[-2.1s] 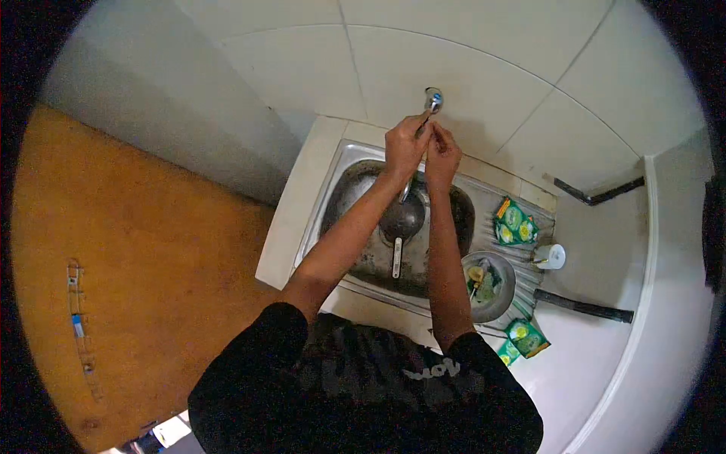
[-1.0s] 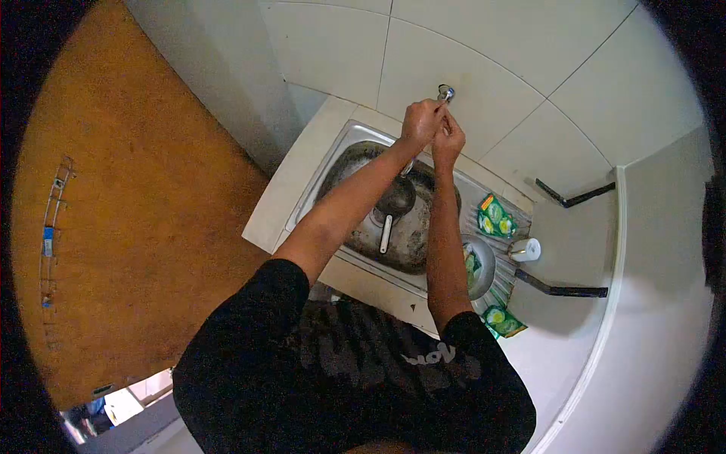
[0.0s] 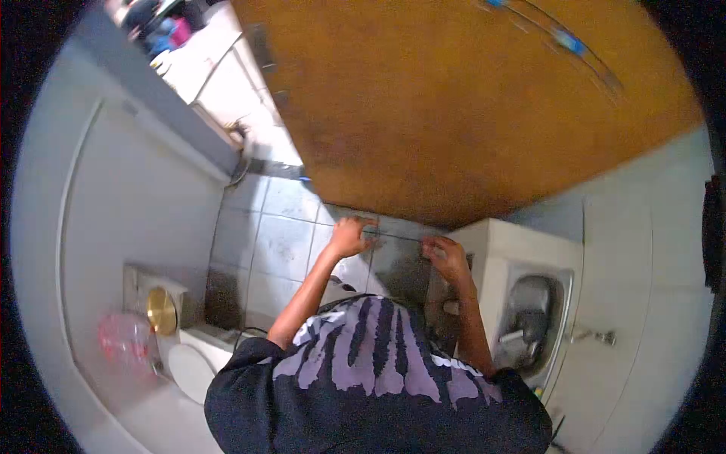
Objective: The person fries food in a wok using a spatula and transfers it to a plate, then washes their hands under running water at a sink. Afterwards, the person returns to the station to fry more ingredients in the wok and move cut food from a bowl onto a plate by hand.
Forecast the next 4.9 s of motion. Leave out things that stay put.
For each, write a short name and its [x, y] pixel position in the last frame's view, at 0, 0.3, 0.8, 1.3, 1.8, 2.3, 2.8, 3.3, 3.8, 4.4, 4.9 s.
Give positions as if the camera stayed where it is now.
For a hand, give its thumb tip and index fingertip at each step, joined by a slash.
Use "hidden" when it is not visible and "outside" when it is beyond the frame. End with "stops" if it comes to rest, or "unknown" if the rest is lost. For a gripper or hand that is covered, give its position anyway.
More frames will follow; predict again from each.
left hand: [374, 233]/[370, 220] [282, 201]/[282, 210] [217, 125]/[222, 129] [215, 60]/[220, 63] [228, 29]/[232, 33] [227, 2]/[229, 7] outside/[212, 0] [190, 6]/[186, 10] [168, 23]/[165, 27] [139, 43]/[143, 41] [137, 56]/[137, 53]
right hand: [424, 244]/[425, 238] [321, 196]/[320, 194] [238, 165]/[237, 165] [249, 86]/[249, 87] [273, 46]/[274, 48] outside outside [220, 4]/[218, 6] [176, 14]/[174, 17] [161, 31]/[160, 33] [118, 57]/[118, 63]

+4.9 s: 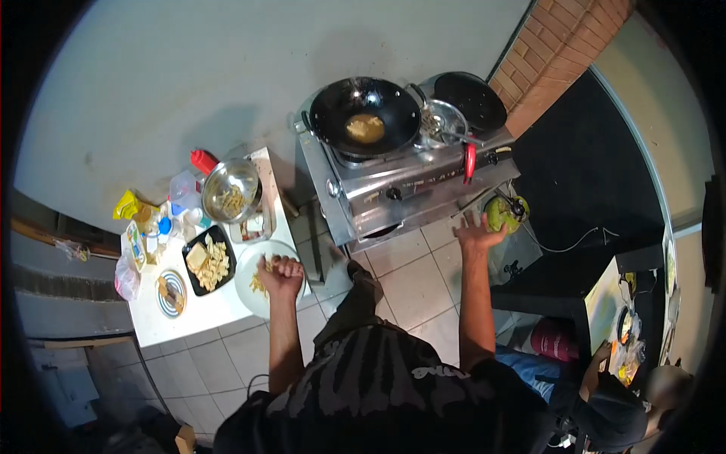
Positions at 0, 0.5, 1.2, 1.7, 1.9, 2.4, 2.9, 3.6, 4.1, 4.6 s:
slotted metal spatula: [456, 135] [456, 135] [448, 136] [467, 62] [416, 61] [386, 77] [387, 92] [385, 105] [378, 107] [373, 110]
batch of fried potato strips: [364, 127] [364, 127] [364, 127] [364, 127] [364, 127] [364, 127] [364, 127] [364, 127] [350, 130] [347, 132]
left hand: [264, 251]/[276, 260] [268, 203]/[283, 196] [265, 185]/[272, 184] [275, 199]/[282, 198] [294, 200]/[301, 199] [306, 207]/[314, 207] [308, 186]/[318, 182] [319, 173]/[329, 171] [321, 174]/[331, 173] [326, 172]/[335, 172]
right hand: [505, 218]/[486, 207] [459, 134]/[469, 123] [458, 143]/[466, 139] [495, 68]/[501, 72] [444, 44]/[446, 43] [393, 56]/[396, 58] [385, 72]/[388, 72] [396, 94]/[400, 89] [387, 96]/[392, 94] [384, 96]/[385, 94]

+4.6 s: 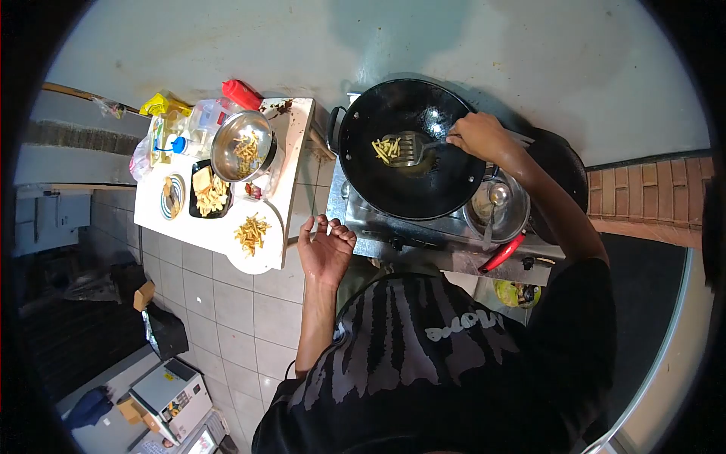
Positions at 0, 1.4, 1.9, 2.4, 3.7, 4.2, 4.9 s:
slotted metal spatula: [427, 146] [408, 157] [406, 165] [405, 166] [285, 187] [243, 226] [246, 233]
batch of fried potato strips: [387, 149] [367, 173] [364, 179] [363, 179] [264, 186] [249, 229] [253, 229]
left hand: [312, 215]/[321, 219] [316, 213]/[325, 219] [313, 212]/[322, 217] [313, 209]/[323, 214] [248, 249]/[253, 255] [207, 301]/[212, 305] [204, 287]/[208, 292]
right hand: [451, 138]/[456, 134] [441, 145]/[438, 135] [440, 149]/[440, 140] [440, 151]/[440, 142] [322, 177]/[335, 160] [266, 229]/[268, 222] [270, 247]/[265, 235]

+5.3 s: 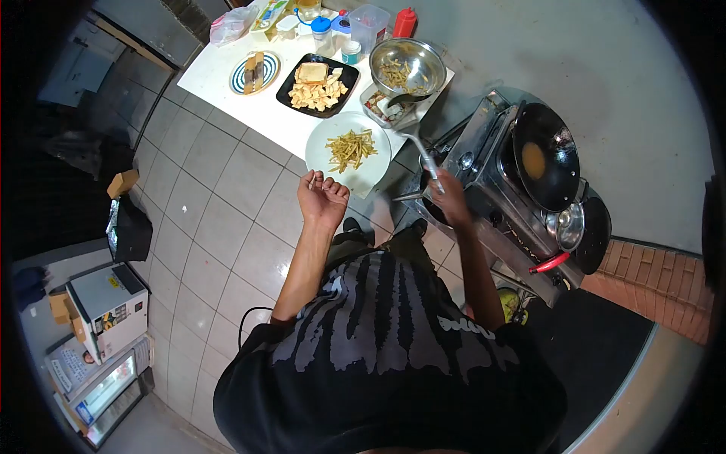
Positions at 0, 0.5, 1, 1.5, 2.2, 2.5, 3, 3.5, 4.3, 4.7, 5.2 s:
slotted metal spatula: [415, 138] [603, 212] [584, 231] [584, 225] [574, 236] [588, 236] [585, 241] [564, 234] [568, 243] stops
left hand: [313, 167]/[318, 175] [338, 152]/[341, 160] [493, 209]/[501, 204] [534, 228]/[529, 225] [572, 227]/[564, 228] [568, 224]/[558, 225] [574, 222]/[566, 227] [573, 230]/[566, 228] [472, 162]/[466, 163] [370, 92]/[376, 99] [373, 97]/[380, 102]
right hand: [433, 177]/[429, 168] [584, 241]/[578, 228] [574, 253]/[568, 257] [580, 249]/[574, 251] [579, 260]/[574, 262] [588, 263]/[586, 260] [586, 265]/[583, 261] [573, 256]/[566, 262] [579, 141]/[580, 137] [406, 62]/[401, 53] [393, 72]/[386, 65]

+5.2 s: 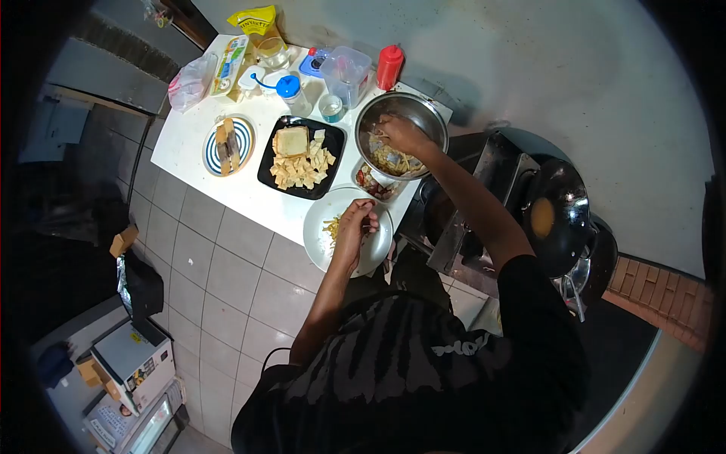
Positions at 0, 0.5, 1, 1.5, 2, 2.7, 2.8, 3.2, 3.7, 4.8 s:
stainless steel mixing bowl: [402, 135] [402, 135] [402, 135] [400, 138] [400, 140] [400, 175] [401, 179] [409, 191] [416, 195] [426, 195]
left hand: [367, 202]/[375, 203] [369, 199]/[377, 200] [374, 202]/[381, 203] [381, 159]/[357, 145] [362, 167]/[348, 143] [363, 214]/[352, 188] [368, 219]/[344, 184] [381, 231]/[356, 190] [384, 227]/[365, 192] [391, 226]/[377, 190]
right hand: [384, 136]/[374, 127] [400, 118]/[396, 115] [395, 144]/[390, 129] [402, 131]/[403, 116] [448, 144]/[453, 129] [416, 180]/[421, 156] [419, 188]/[425, 163] [389, 225]/[392, 203] [385, 213]/[388, 211] [431, 181]/[409, 205]

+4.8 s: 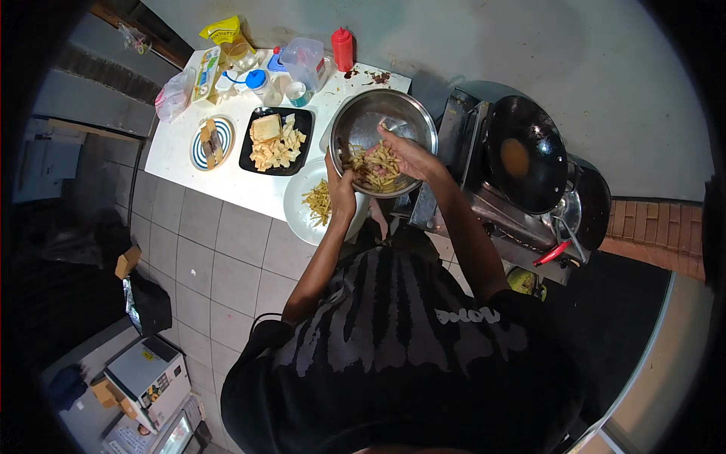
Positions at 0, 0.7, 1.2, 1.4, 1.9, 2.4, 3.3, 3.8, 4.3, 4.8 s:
stainless steel mixing bowl: [383, 143] [397, 145] [420, 154] [419, 150] [421, 143] [414, 149] [395, 145] [377, 146] [371, 145] [324, 105]
handful of raw potato strips: [382, 162] [414, 146] [426, 163] [427, 156] [442, 151] [529, 145] [514, 155] stops
left hand: [352, 172]/[336, 145] [369, 171]/[349, 145] [392, 178]/[388, 169] [396, 178]/[380, 151] [399, 171]/[382, 144] [391, 176]/[382, 159] [369, 172]/[361, 158] [345, 172]/[342, 162] [337, 170]/[334, 157] [298, 134]/[305, 129]
right hand: [381, 126]/[368, 154] [421, 116]/[406, 133] [424, 148]/[415, 152] [426, 153]/[418, 153] [447, 127]/[432, 142] [533, 125]/[522, 134] [562, 141]/[555, 142] [529, 153]/[502, 133] [518, 161]/[522, 149] [561, 159]/[571, 148]

